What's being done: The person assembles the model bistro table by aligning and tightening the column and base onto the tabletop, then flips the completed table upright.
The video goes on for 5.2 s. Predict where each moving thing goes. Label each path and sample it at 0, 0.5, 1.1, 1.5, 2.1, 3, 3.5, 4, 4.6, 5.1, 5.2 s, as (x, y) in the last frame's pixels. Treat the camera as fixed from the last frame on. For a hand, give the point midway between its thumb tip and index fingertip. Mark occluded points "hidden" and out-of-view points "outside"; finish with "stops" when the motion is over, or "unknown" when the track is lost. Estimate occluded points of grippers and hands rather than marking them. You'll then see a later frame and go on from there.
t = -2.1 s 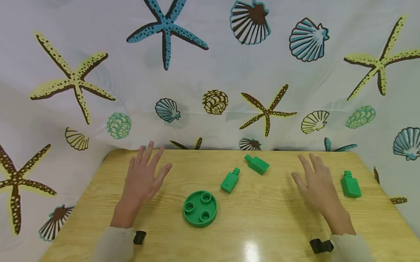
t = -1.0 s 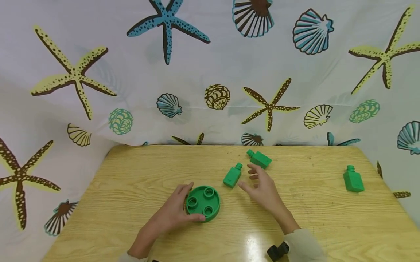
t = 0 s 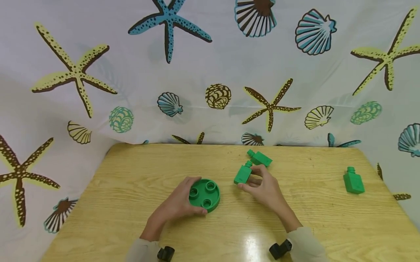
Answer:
round green base with three sockets: (204, 196) (211, 192) (216, 191) (216, 192) (223, 195) stops
green block leg with threaded tip: (243, 173) (262, 172) (266, 176) (267, 177) (266, 180) (271, 175) (266, 165) (256, 171) (247, 175) (240, 178) (239, 178)
left hand: (195, 187) (200, 183) (205, 182) (204, 183) (210, 185) stops
right hand: (230, 172) (248, 169) (252, 170) (253, 168) (251, 169) (257, 163) (254, 157) (247, 162) (235, 165) (228, 168) (227, 168)

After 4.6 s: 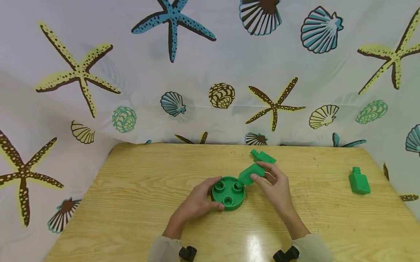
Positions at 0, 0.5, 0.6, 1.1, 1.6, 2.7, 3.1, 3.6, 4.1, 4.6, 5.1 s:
green block leg with threaded tip: (251, 175) (244, 178) (243, 178) (241, 179) (241, 180) (240, 182) (240, 181) (237, 181) (237, 177) (238, 177) (241, 180)
right hand: (239, 165) (231, 168) (231, 168) (228, 171) (228, 172) (229, 173) (229, 174) (223, 175) (224, 173) (222, 171) (226, 172)

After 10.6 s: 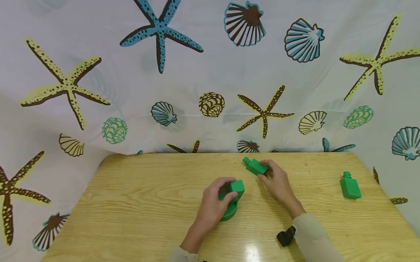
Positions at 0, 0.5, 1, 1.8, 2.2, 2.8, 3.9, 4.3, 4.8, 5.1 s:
round green base with three sockets: (224, 204) (226, 199) (223, 195) (227, 191) stops
green block leg with threaded tip: (236, 190) (237, 195) (233, 197) (222, 194) (219, 191) stops
green block leg with threaded tip: (257, 167) (259, 172) (263, 175) (261, 173) (259, 172) (251, 178) (241, 187) (238, 189) (233, 187) (233, 186)
left hand: (223, 180) (229, 187) (225, 188) (217, 188) (210, 183) (210, 181) stops
right hand: (244, 165) (246, 166) (249, 167) (249, 171) (246, 169) (238, 171) (230, 179) (228, 182) (225, 184) (224, 182)

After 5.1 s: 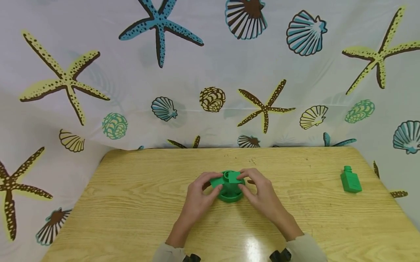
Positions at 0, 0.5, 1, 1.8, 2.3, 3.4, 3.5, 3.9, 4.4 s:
green block leg with threaded tip: (234, 181) (237, 179) (238, 179) (244, 186) stops
left hand: (211, 175) (211, 176) (212, 176) (212, 178) (213, 178) (212, 178) (213, 177) (220, 179) (235, 176)
right hand: (224, 177) (227, 174) (228, 175) (229, 181) (228, 180) (228, 178) (231, 176) (252, 166) (286, 159)

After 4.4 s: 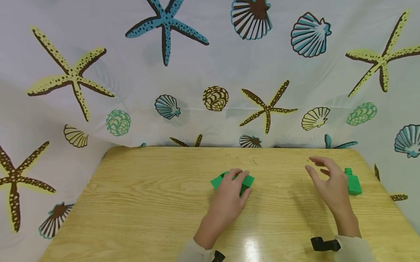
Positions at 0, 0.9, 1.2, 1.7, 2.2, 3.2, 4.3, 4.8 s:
green block leg with threaded tip: (217, 183) (220, 173) (219, 170) (219, 167) (220, 163) stops
green block leg with threaded tip: (247, 183) (239, 188) (233, 190) (231, 188) (225, 186) (220, 183) (217, 182) (216, 181)
green block leg with threaded tip: (352, 183) (351, 182) (351, 183) (348, 180) (329, 177) (304, 177) (280, 172) (268, 174)
left hand: (236, 176) (232, 179) (227, 181) (226, 180) (221, 179) (215, 178) (212, 177) (210, 177)
right hand: (287, 159) (327, 175) (326, 177) (328, 172) (308, 170) (286, 166) (265, 169) (255, 168)

